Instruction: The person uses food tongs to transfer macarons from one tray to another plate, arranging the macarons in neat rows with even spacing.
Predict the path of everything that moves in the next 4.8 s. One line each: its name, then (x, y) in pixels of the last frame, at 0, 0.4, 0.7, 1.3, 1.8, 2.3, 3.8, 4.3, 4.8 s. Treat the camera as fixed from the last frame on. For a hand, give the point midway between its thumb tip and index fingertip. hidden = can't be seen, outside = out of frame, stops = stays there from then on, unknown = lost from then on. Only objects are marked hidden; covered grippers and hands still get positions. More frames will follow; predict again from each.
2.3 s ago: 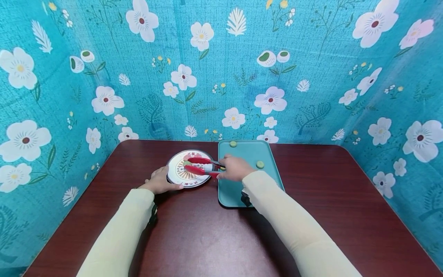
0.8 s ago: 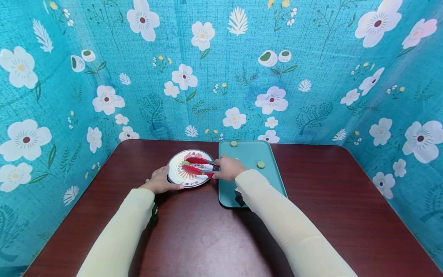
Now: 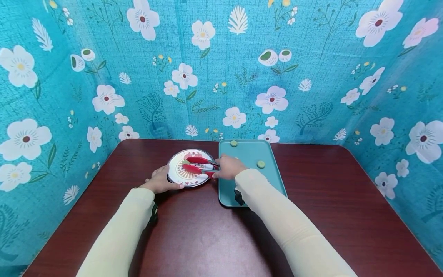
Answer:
red and steel food tongs: (203, 166) (203, 166) (203, 166) (206, 166) (210, 166) (219, 166) (239, 170) (246, 171) (253, 172)
right hand: (217, 169) (217, 169) (218, 169) (222, 170) (228, 170) (237, 171) (258, 177) (265, 177) (272, 179)

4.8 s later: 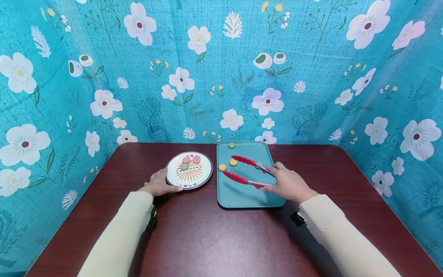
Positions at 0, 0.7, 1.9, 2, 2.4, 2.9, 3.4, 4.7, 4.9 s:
red and steel food tongs: (250, 172) (260, 172) (274, 172) (274, 172) (276, 172) stops
right hand: (269, 179) (278, 181) (292, 180) stops

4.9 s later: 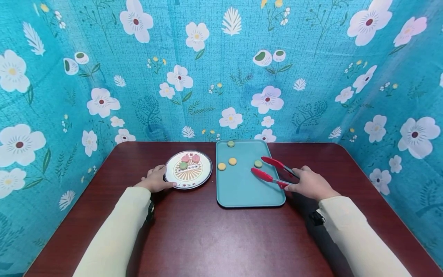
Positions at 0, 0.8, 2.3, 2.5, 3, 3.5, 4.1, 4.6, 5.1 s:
red and steel food tongs: (278, 173) (277, 172) (277, 171) (277, 171) (277, 171) (276, 168) (271, 165) (265, 162) (259, 161)
green macaron: (258, 164) (258, 164) (259, 163) (258, 163) (259, 162) (257, 159) (252, 156) (246, 153) (240, 153)
right hand: (294, 181) (293, 180) (293, 179) (294, 180) (294, 179) (293, 176) (288, 172) (282, 169) (276, 168)

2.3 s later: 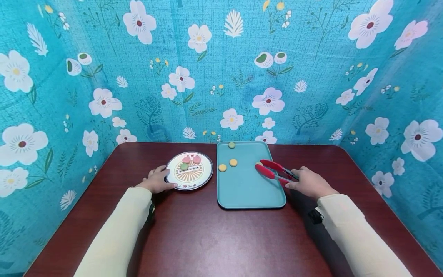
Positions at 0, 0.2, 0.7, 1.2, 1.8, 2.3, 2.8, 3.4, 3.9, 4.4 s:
red and steel food tongs: (278, 172) (278, 173) (278, 172) (277, 169) (272, 166) (266, 163) (260, 162) (250, 162) (245, 162) (239, 161)
green macaron: (260, 165) (259, 164) (260, 164) (258, 160) (253, 157) (247, 154) (241, 154) (231, 154) (227, 154) (220, 154)
right hand: (294, 181) (295, 181) (295, 181) (294, 178) (289, 173) (283, 170) (277, 169) (266, 168) (261, 166) (255, 165)

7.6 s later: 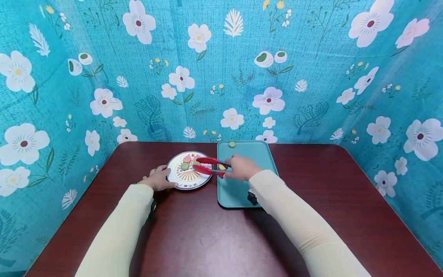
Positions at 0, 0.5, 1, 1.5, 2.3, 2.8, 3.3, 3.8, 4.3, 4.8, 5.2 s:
red and steel food tongs: (213, 166) (211, 167) (210, 168) (209, 167) (209, 167) (209, 167) (210, 167) (213, 169) (214, 169) (219, 167) (223, 167)
right hand: (228, 171) (226, 172) (225, 173) (225, 173) (226, 174) (226, 175) (226, 174) (229, 174) (230, 174) (234, 172) (238, 171)

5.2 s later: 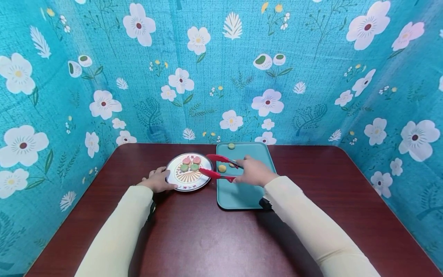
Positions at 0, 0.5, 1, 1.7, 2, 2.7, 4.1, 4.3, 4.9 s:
red and steel food tongs: (223, 168) (229, 169) (234, 171) (239, 174) stops
right hand: (237, 173) (246, 174) (251, 175) (257, 178) stops

